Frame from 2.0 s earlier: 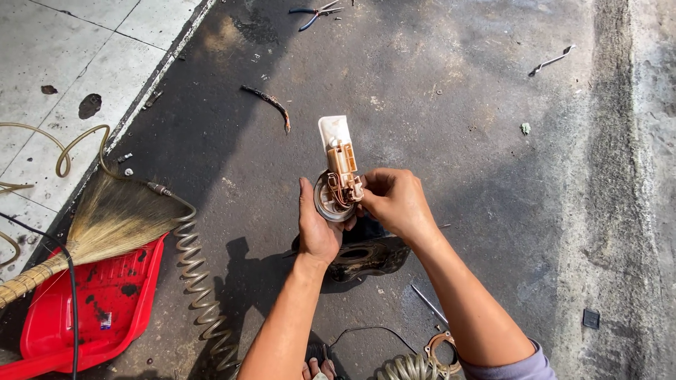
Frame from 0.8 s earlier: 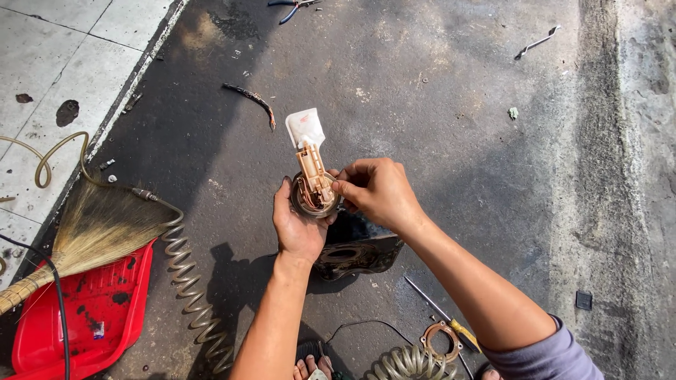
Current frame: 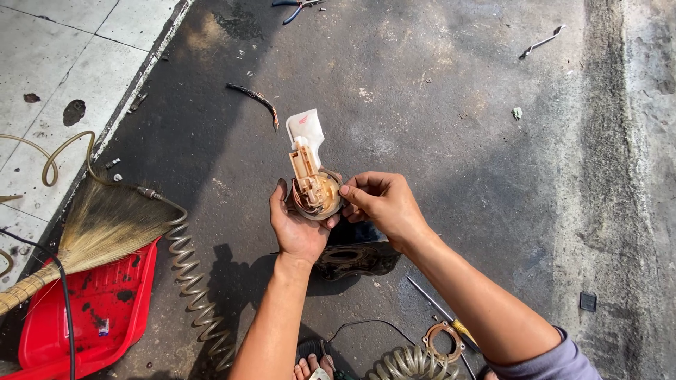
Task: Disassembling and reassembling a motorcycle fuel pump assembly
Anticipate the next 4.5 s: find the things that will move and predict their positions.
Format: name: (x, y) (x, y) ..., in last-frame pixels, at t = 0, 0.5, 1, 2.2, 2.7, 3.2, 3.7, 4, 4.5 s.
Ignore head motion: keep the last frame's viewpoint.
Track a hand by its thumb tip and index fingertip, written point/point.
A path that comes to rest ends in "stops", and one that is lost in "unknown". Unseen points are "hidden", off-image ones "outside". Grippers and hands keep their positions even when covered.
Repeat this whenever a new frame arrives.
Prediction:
fuel pump assembly with white strainer: (308, 172) (314, 170) (345, 182) (349, 192) (354, 201) (355, 212) (341, 204) (332, 194) (323, 208)
black rubber O-ring: (319, 195) (321, 194) (346, 165) (361, 148) (374, 160) (383, 169) (359, 192) (353, 205) (358, 195)
left hand: (275, 181)/(316, 168) (286, 183)/(314, 167) (321, 183)/(339, 180) (324, 185)/(345, 185) (335, 189)/(352, 187) (334, 199)/(352, 200) (319, 195)/(338, 184) (308, 194)/(325, 159) (296, 204)/(331, 195)
right hand: (342, 189)/(346, 194) (348, 192)/(350, 182) (364, 162)/(368, 158) (375, 127)/(379, 125) (390, 128)/(390, 149) (391, 130)/(396, 153) (363, 196)/(369, 197) (359, 186)/(363, 193) (366, 177)/(358, 168)

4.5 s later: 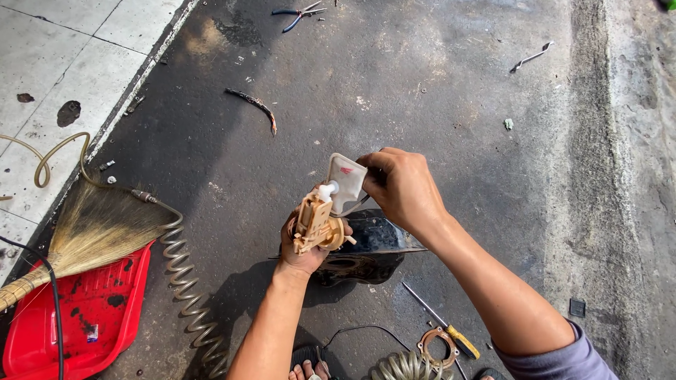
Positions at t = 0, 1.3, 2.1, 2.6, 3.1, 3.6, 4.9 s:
fuel pump assembly with white strainer: (321, 211) (349, 196) (356, 173) (366, 178) (361, 170) (341, 163) (318, 160)
black rubber O-ring: (356, 198) (384, 135) (354, 178) (361, 173) (346, 186) (348, 192) (326, 189)
left hand: (294, 207)/(328, 199) (330, 182)/(346, 187) (329, 169)/(343, 185) (340, 173)/(351, 166) (327, 168)/(345, 162) (313, 167)/(334, 156) (293, 177)/(305, 157)
right hand: (365, 181)/(357, 171) (415, 138)/(402, 119) (376, 190)/(360, 182) (390, 180)/(375, 174) (363, 203)/(349, 201) (362, 209)/(364, 213) (330, 206)/(340, 197)

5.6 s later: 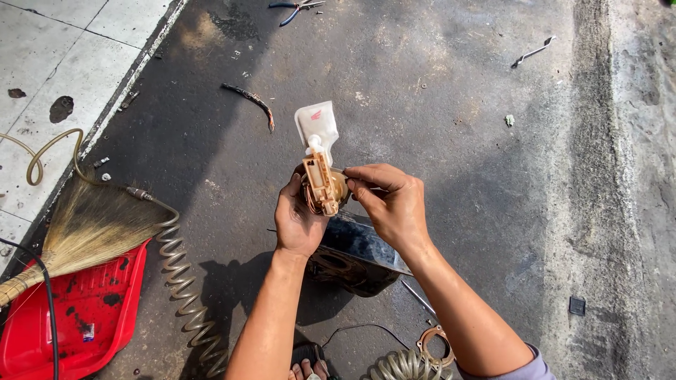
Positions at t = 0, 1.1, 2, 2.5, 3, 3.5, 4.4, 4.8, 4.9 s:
fuel pump assembly with white strainer: (320, 169) (317, 169) (327, 164) (336, 165) (339, 166) (340, 166) (354, 172) (353, 180) (354, 184)
left hand: (294, 177)/(307, 163) (296, 181)/(311, 173) (324, 209)/(311, 162) (339, 212)/(321, 166) (348, 212)/(324, 165) (345, 210)/(319, 166) (346, 215)/(323, 162) stops
right hand: (350, 183)/(346, 171) (338, 200)/(340, 171) (351, 195)/(354, 171) (357, 197)/(360, 176) (354, 201)/(361, 176) (355, 199)/(360, 174) (363, 199)/(369, 185) (360, 197)/(361, 189) (359, 199)/(360, 192)

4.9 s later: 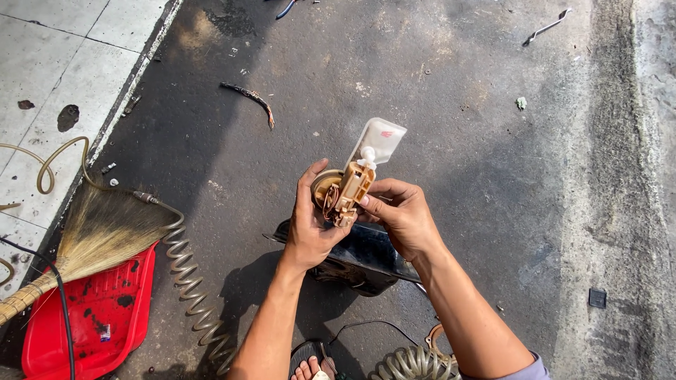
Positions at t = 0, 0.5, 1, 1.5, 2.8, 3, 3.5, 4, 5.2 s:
fuel pump assembly with white strainer: (354, 182) (357, 175) (374, 178) (369, 194) (339, 181) (328, 173) (335, 166) (347, 160) (281, 297)
black rubber O-ring: (331, 191) (336, 191) (352, 196) (352, 201) (353, 200) (344, 190) (345, 188) (360, 180) hidden
black fuel tank: (354, 258) (354, 258) (354, 258) (354, 258) (354, 258) (354, 258) (354, 258) (354, 258) (335, 247)
left hand: (350, 218)/(322, 163) (353, 214)/(328, 161) (350, 219)/(346, 171) (342, 197)/(356, 189) (334, 192)/(337, 181) (321, 187)/(325, 175) (342, 206)/(329, 168) (339, 186)/(338, 163) (233, 307)/(288, 278)
right hand: (360, 197)/(361, 189) (363, 189)/(363, 185) (374, 184)/(369, 180) (366, 190)/(365, 187) (360, 186)/(356, 172) (359, 199)/(354, 166) (361, 197)/(358, 161) (368, 200)/(373, 156) (369, 247)/(372, 210)

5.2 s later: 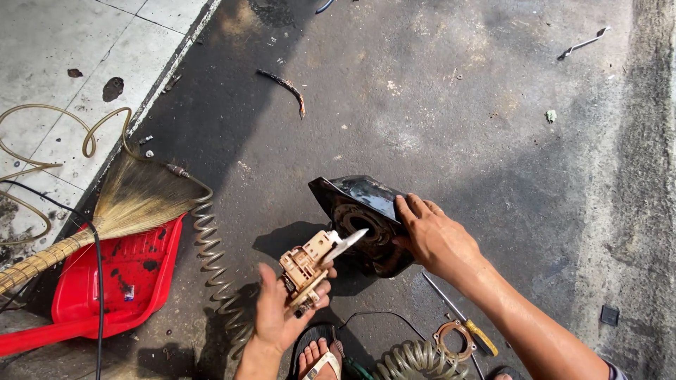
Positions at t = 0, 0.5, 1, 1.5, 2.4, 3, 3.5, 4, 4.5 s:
fuel pump assembly with white strainer: (312, 265) (324, 258) (327, 259) (349, 245) (360, 243) (361, 242) (358, 234) (361, 229) (364, 228)
left hand: (269, 267)/(318, 250) (315, 270)/(339, 261) (321, 266)/(342, 260) (358, 253)/(364, 262) (381, 252)/(342, 227) (370, 262)/(350, 222) (359, 234)/(345, 222) (373, 242)/(350, 215) (368, 244)/(360, 216)

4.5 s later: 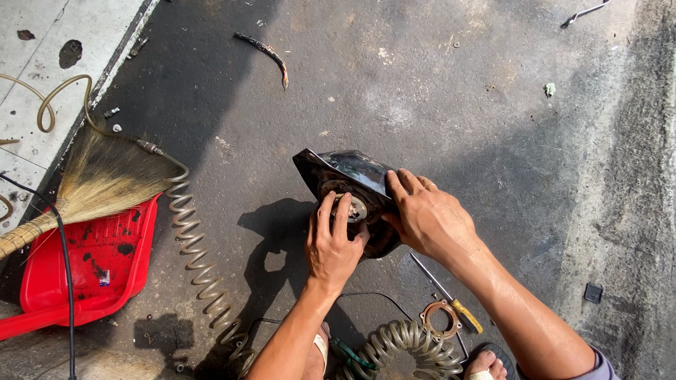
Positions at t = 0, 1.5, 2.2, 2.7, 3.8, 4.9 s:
fuel pump assembly with white strainer: (354, 209) (355, 211) (354, 206) (349, 205) (402, 227) (465, 224)
black fuel tank: (353, 199) (350, 199) (354, 201) (356, 201) (391, 216) (440, 204)
left hand: (359, 225)/(350, 196) (349, 213)/(350, 200) (345, 210)/(342, 191) (327, 196)/(346, 165) (372, 221)/(389, 176) (412, 186)/(415, 161)
right hand: (392, 217)/(396, 174) (388, 219)/(393, 175) (394, 215)/(394, 170) (388, 212)/(383, 173) (382, 236)/(414, 208) (441, 243)/(466, 221)

